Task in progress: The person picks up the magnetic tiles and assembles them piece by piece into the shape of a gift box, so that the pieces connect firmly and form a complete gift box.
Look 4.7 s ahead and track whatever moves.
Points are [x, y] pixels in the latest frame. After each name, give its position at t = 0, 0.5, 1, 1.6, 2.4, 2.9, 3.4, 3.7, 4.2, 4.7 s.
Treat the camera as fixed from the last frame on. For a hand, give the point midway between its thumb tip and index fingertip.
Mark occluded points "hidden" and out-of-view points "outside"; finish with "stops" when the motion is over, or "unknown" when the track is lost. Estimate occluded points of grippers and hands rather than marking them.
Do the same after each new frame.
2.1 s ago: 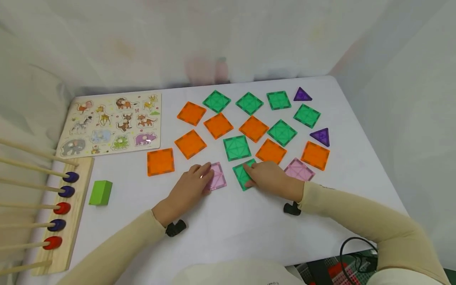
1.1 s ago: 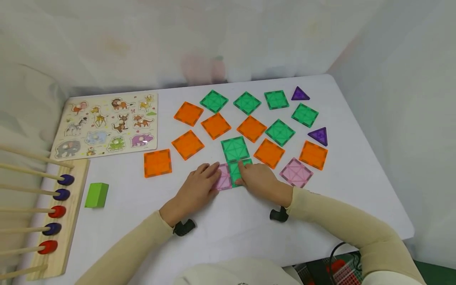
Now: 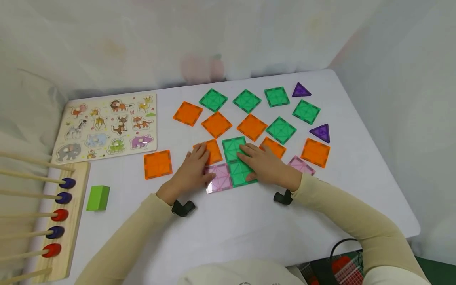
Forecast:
orange square magnetic tile: [271, 150] [271, 150] [271, 150] [269, 150] [255, 152] stops
orange square magnetic tile: [252, 127] [252, 127] [252, 127] [252, 127] [252, 127] [250, 125] [248, 122] [266, 163] [260, 172] [261, 173]
left hand: [207, 162] [216, 168] stops
right hand: [236, 168] [235, 168] [234, 170] [256, 155] [248, 156] [246, 131] [238, 119] [255, 165] [254, 177] [251, 175]

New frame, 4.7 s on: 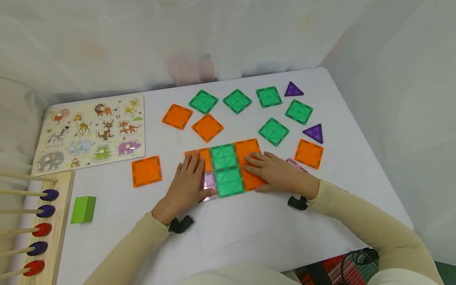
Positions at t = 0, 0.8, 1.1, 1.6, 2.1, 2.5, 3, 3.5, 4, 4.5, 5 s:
orange square magnetic tile: [147, 171] [146, 170] [173, 167] [176, 164] stops
orange square magnetic tile: [207, 127] [207, 127] [207, 127] [207, 127] [209, 126] [200, 142] [181, 190] stops

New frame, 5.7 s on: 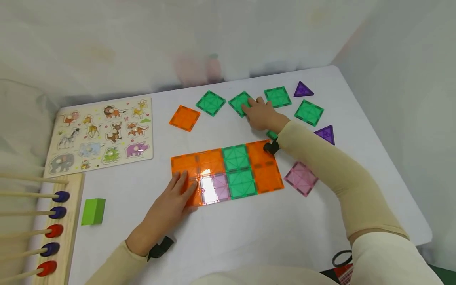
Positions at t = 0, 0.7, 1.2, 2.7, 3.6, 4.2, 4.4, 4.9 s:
green square magnetic tile: [242, 104] [232, 128] [234, 133] stops
green square magnetic tile: [211, 103] [211, 103] [211, 103] [207, 107] [210, 137] stops
green square magnetic tile: [274, 135] [274, 135] [274, 135] [274, 135] [274, 135] [274, 135] [274, 135] [286, 131]
right hand: [238, 110] [230, 136] [228, 142] [203, 112] [207, 143] [216, 137] [243, 127] [279, 135]

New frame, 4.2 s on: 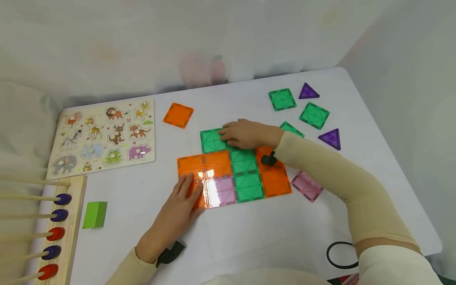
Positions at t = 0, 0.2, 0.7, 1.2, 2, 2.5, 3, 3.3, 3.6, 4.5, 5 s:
green square magnetic tile: [290, 132] [290, 132] [293, 137] [284, 141] [222, 221] [229, 217] [232, 214] [231, 204] stops
pink square magnetic tile: [309, 184] [309, 184] [309, 184] [309, 184] [309, 184] [309, 184] [309, 184] [309, 181] [325, 196] [253, 210] [253, 202]
left hand: [197, 198] [198, 198] [198, 198] [198, 195] [201, 199] [202, 200] [203, 198] [203, 198] [203, 198] [202, 197] [203, 188]
right hand: [219, 141] [246, 130] [284, 139] [274, 149] [215, 223] [219, 222] [223, 217] [290, 186] [309, 203] [242, 221] [241, 211]

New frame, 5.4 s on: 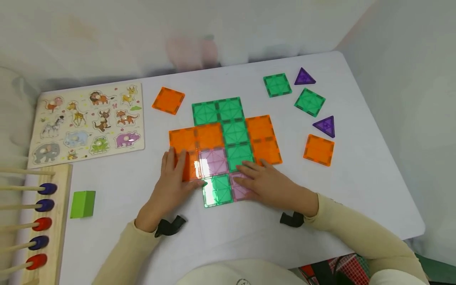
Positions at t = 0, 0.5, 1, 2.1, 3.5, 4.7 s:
orange square magnetic tile: [260, 128] [260, 128] [260, 128] [260, 128] [264, 124] [251, 119]
orange square magnetic tile: [267, 153] [267, 153] [267, 153] [267, 153] [270, 150] [257, 147]
orange square magnetic tile: [183, 141] [183, 140] [185, 137] [197, 131] stops
orange square magnetic tile: [186, 167] [186, 167] [188, 164] [202, 160] [200, 162] [198, 159]
left hand: [188, 165] [157, 149] [164, 150] [196, 151] [193, 148] [192, 149]
right hand: [232, 186] [226, 150] [218, 122] [198, 105] [259, 132] [305, 141]

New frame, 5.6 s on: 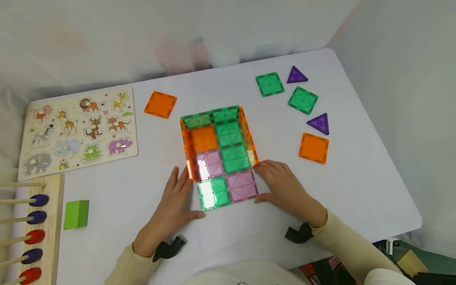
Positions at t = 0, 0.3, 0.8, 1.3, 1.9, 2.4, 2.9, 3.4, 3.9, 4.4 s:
green square magnetic tile: [214, 194] [214, 193] [213, 190] [209, 176] stops
pink square magnetic tile: [242, 186] [242, 185] [242, 183] [241, 167] stops
orange square magnetic tile: [313, 148] [313, 148] [313, 148] [313, 148] [313, 148] [309, 152] [272, 116] [194, 125] stops
left hand: [193, 193] [194, 192] [192, 191] [185, 169] [186, 166] [188, 165] stops
right hand: [250, 187] [246, 184] [251, 176] [254, 155] [297, 149] [305, 158] [266, 126] [186, 126] [198, 108] [264, 88]

